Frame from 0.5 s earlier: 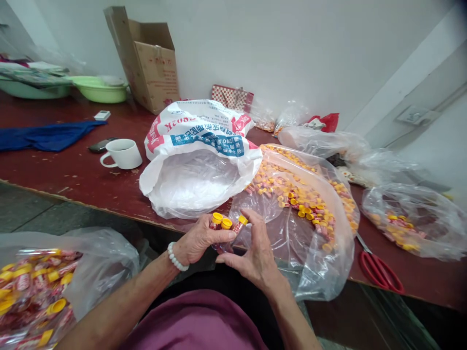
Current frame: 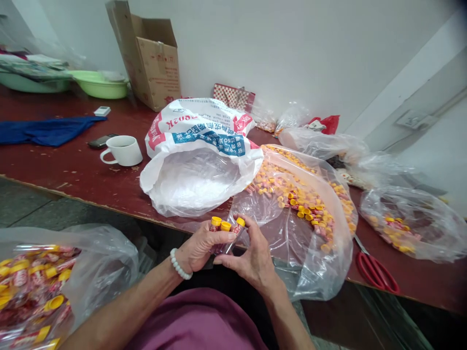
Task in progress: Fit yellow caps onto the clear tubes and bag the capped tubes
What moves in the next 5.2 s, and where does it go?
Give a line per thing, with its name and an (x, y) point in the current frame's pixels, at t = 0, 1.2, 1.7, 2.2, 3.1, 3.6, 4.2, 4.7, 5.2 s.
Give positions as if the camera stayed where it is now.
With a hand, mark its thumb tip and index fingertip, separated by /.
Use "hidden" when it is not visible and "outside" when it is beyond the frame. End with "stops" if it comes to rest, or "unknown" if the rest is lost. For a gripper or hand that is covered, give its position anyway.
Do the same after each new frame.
left hand: (237, 237)/(239, 232) (8, 261)/outside (16, 260)/(8, 257) (83, 212)/(90, 205) (201, 169)/(203, 167) (212, 183)/(212, 179) (245, 237)/(247, 231) (251, 235)/(249, 233) (251, 236)/(248, 230)

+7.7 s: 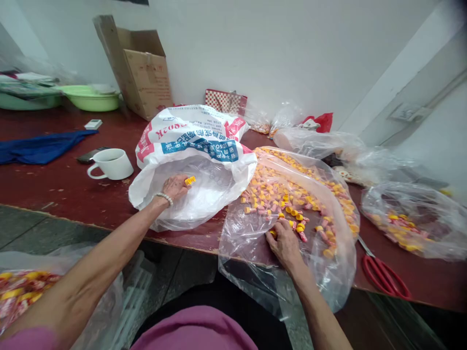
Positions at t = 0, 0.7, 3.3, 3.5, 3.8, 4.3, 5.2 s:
bunch of yellow-capped tubes: (188, 182) (186, 224) (138, 269) (158, 270) (153, 277) hidden hidden
yellow cap with pink stem: (272, 232) (230, 232) hidden hidden hidden hidden hidden
clear plastic bag of capped tubes: (40, 292) (40, 292) (40, 292) (40, 292) (40, 292) (40, 292) outside
left hand: (193, 187)/(192, 185) (205, 222)/(200, 218) (161, 263)/(159, 257) (178, 268)/(180, 255) (168, 273)/(174, 261) (30, 302)/(18, 302) (52, 304)/(63, 288)
right hand: (270, 230)/(271, 232) (236, 233)/(237, 226) unknown

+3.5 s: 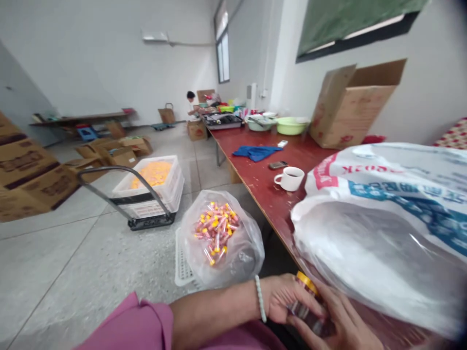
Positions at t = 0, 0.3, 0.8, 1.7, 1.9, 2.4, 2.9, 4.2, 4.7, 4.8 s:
clear plastic bag of capped tubes: (220, 239) (220, 239) (220, 239) (229, 227) stops
left hand: (326, 319)/(332, 310) (318, 313)/(325, 308) (236, 229)/(232, 224) (234, 234)/(237, 229) (232, 229)/(234, 227) (240, 218)/(242, 215) (363, 233)/(378, 234) outside unknown
right hand: (296, 315)/(312, 280) (294, 308)/(314, 289) (252, 261)/(269, 244) (276, 237)/(272, 240) (278, 238)/(274, 238) (328, 316)/(323, 302) unknown

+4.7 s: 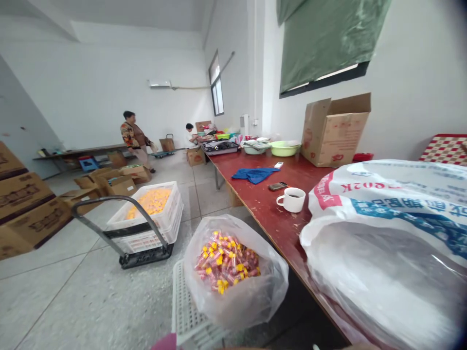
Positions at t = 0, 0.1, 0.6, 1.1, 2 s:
clear tube with yellow cap: hidden hidden (365, 259) (393, 251) outside

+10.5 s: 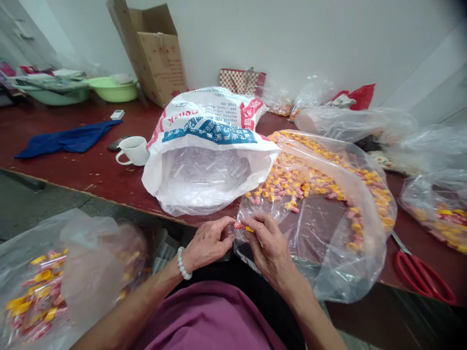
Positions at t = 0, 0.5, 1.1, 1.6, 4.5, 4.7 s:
yellow cap with pink stem: (244, 227) (217, 208) (191, 189) (201, 182) hidden hidden
clear plastic tube: (228, 231) (229, 230) (188, 193) (197, 185) hidden hidden
left hand: (233, 235)/(240, 228) (233, 220)/(230, 236) (196, 180)/(196, 184) (202, 187)/(206, 181) (25, 223)/(12, 213) (161, 183)/(169, 175)
right hand: (252, 232)/(241, 220) (240, 240)/(228, 227) (303, 208)/(301, 201) (294, 207)/(290, 202) (278, 200)/(278, 201) (284, 205)/(284, 200)

